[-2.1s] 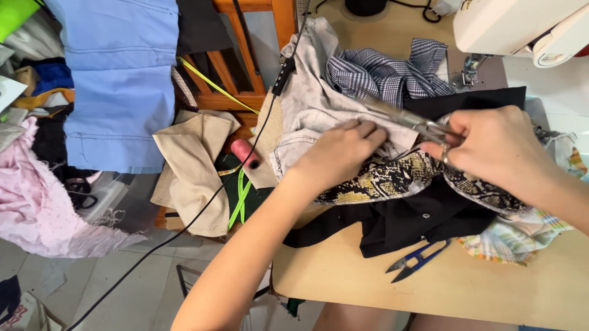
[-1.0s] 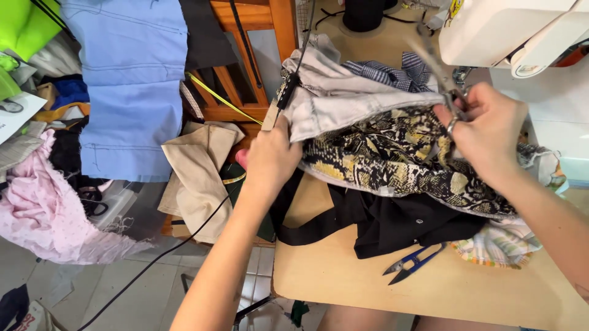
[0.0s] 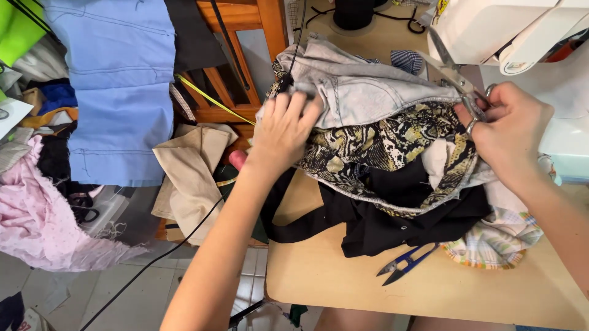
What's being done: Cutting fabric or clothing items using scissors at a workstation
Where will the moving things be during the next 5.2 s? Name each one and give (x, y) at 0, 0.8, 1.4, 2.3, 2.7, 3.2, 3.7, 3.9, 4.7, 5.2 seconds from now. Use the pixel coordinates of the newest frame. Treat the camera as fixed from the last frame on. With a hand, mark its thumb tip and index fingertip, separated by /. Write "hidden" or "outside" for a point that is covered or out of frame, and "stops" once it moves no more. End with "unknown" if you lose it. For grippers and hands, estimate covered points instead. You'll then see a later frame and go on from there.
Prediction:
large silver scissors: (455, 77) (449, 128) (405, 174) (428, 121) (351, 90) (355, 71) (384, 91) (414, 92) (427, 157) (413, 160)
inside-out snakeskin-print garment: (373, 124) (362, 131) (362, 125) (360, 133) (350, 135) (356, 132) (350, 129) stops
left hand: (281, 129)/(315, 100) (389, 120)/(406, 111) (378, 110)/(374, 124) (354, 127)/(361, 136) (374, 169)/(378, 159) (357, 169)/(366, 154) (301, 124)/(311, 112) (328, 124)/(322, 116) (356, 136)/(351, 122) (367, 150)/(367, 141)
right hand: (456, 106)/(482, 111) (431, 142)/(457, 139) (440, 149)/(440, 155) (426, 156)/(440, 127) (366, 116)/(383, 94) (399, 89)/(401, 75) (432, 115)/(433, 102) (420, 127)/(447, 122) (445, 200)/(494, 173) (433, 197)/(476, 172)

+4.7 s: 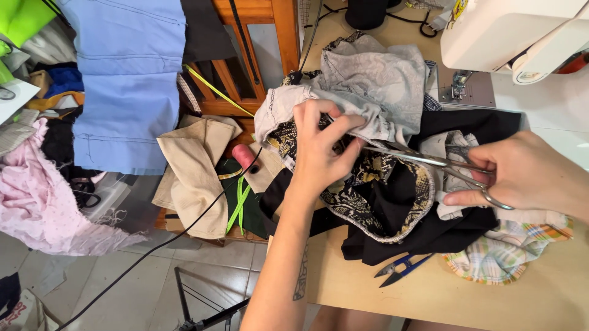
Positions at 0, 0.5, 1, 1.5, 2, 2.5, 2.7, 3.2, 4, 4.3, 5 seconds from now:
large silver scissors: (433, 161) (418, 163) (436, 167) (438, 166) (443, 158) (451, 146) (454, 144) (452, 146) (446, 143) (447, 146) (442, 151)
left hand: (364, 136)/(360, 122) (374, 151)/(375, 142) (382, 158)/(381, 145) (382, 158)/(379, 149) (383, 160)/(382, 130) (375, 141)/(358, 128) (351, 131)/(353, 129) (361, 140)/(368, 133) (364, 142)/(369, 136) (377, 142)/(373, 141) (381, 144)/(380, 138)
right hand: (448, 205)/(499, 181) (436, 202)/(481, 179) (448, 201)/(500, 171) (453, 200)/(507, 164) (461, 191)/(511, 157) (465, 178)/(516, 153) (467, 176)/(518, 152) (469, 173)/(520, 140) (469, 168)/(513, 136) (466, 171)/(516, 138) (466, 180)/(511, 149)

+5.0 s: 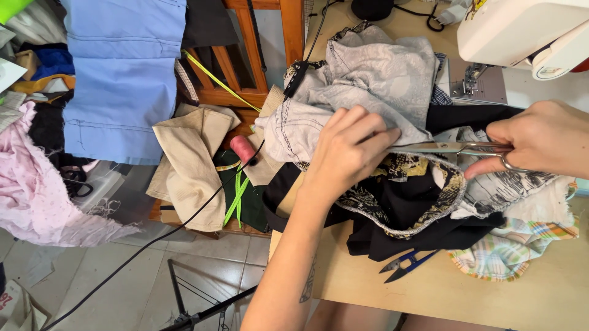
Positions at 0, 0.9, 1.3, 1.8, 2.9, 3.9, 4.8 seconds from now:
large silver scissors: (450, 147) (464, 132) (472, 126) (465, 134) (455, 153) (449, 167) (442, 159)
inside-out snakeskin-print garment: (366, 129) (368, 125) (370, 125) (370, 124) (381, 126) (387, 124) (379, 122)
left hand: (396, 137)/(395, 132) (361, 117)/(380, 111) (392, 134)/(381, 131) (376, 121)/(380, 116) (403, 143)/(404, 146) (408, 151)/(420, 150) (408, 150)/(409, 150)
right hand: (474, 177)/(521, 147) (485, 161)/(537, 132) (486, 154)/(540, 131) (477, 163)/(530, 140) (476, 178)/(528, 153) (469, 199)/(517, 165) (465, 186)/(509, 155)

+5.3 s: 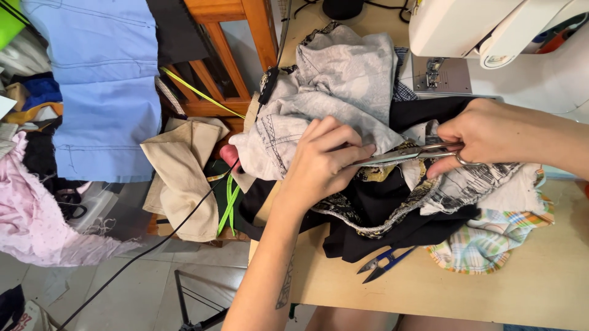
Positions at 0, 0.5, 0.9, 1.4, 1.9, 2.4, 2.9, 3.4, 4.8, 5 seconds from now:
large silver scissors: (411, 154) (431, 129) (432, 131) (439, 133) (432, 140) (419, 145) (447, 102) (452, 104) (422, 152) (417, 153)
inside-out snakeskin-print garment: (336, 127) (340, 124) (340, 124) (339, 124) (338, 125) (338, 125) (348, 124) (348, 124) (339, 129) (339, 128)
left hand: (371, 155)/(374, 148) (342, 124)/(330, 117) (315, 118)/(328, 116) (357, 146)/(332, 136) (327, 131)/(331, 146) (325, 145)/(340, 141) (310, 114)/(288, 126) (288, 114)/(252, 111) (359, 139)/(364, 135) (351, 145)/(368, 134)
right hand: (435, 175)/(472, 137) (442, 160)/(471, 150) (445, 163)/(485, 142) (456, 164)/(500, 127) (455, 173)/(493, 129) (440, 173)/(482, 138) (440, 134)/(487, 137) (441, 132)/(484, 141) (438, 194)/(478, 158) (436, 190)/(480, 156)

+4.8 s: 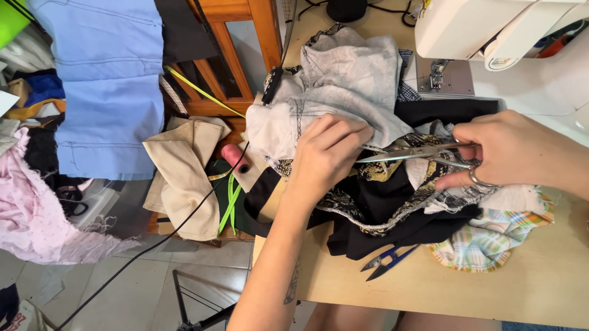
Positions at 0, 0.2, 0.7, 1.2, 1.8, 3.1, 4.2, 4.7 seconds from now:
large silver scissors: (424, 152) (420, 152) (422, 150) (434, 139) (413, 143) (414, 153) (432, 132) (413, 139)
left hand: (365, 137)/(369, 133) (356, 142)/(373, 132) (359, 142)/(370, 132) (336, 126)/(346, 132) (345, 136)/(353, 134) (356, 132)/(354, 137) (326, 119)/(333, 117) (349, 137)/(346, 116)
right hand: (440, 193)/(480, 158) (438, 189)/(481, 156) (441, 177)/(489, 152) (454, 163)/(506, 129) (432, 170)/(478, 138) (433, 180)/(471, 152) (455, 161)/(499, 128) (428, 172)/(473, 140)

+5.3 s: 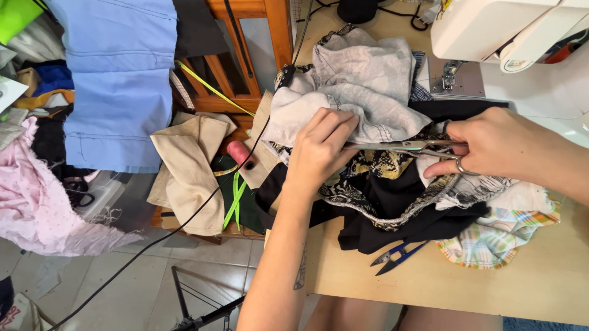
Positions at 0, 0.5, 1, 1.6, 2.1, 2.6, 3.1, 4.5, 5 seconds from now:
large silver scissors: (413, 145) (420, 144) (418, 144) (410, 145) (430, 137) (439, 128) (434, 98) (391, 64) (358, 82)
inside-out snakeskin-print garment: (359, 125) (358, 125) (356, 126) (354, 127) (358, 124) (364, 126) (368, 125) (367, 115) (367, 122)
left hand: (361, 139)/(354, 119) (366, 141)/(353, 117) (371, 143)/(355, 117) (378, 148)/(362, 122) (374, 137)/(358, 94) (305, 117)/(299, 109) (350, 121)/(352, 121) (335, 116)/(295, 68) (316, 137)/(341, 108)
right hand: (430, 176)/(474, 150) (440, 171)/(489, 148) (435, 180)/(488, 143) (428, 176)/(478, 148) (429, 167)/(465, 163) (433, 155)/(484, 139) (425, 143)/(449, 153) (402, 93)/(413, 90) (391, 112)/(383, 77)

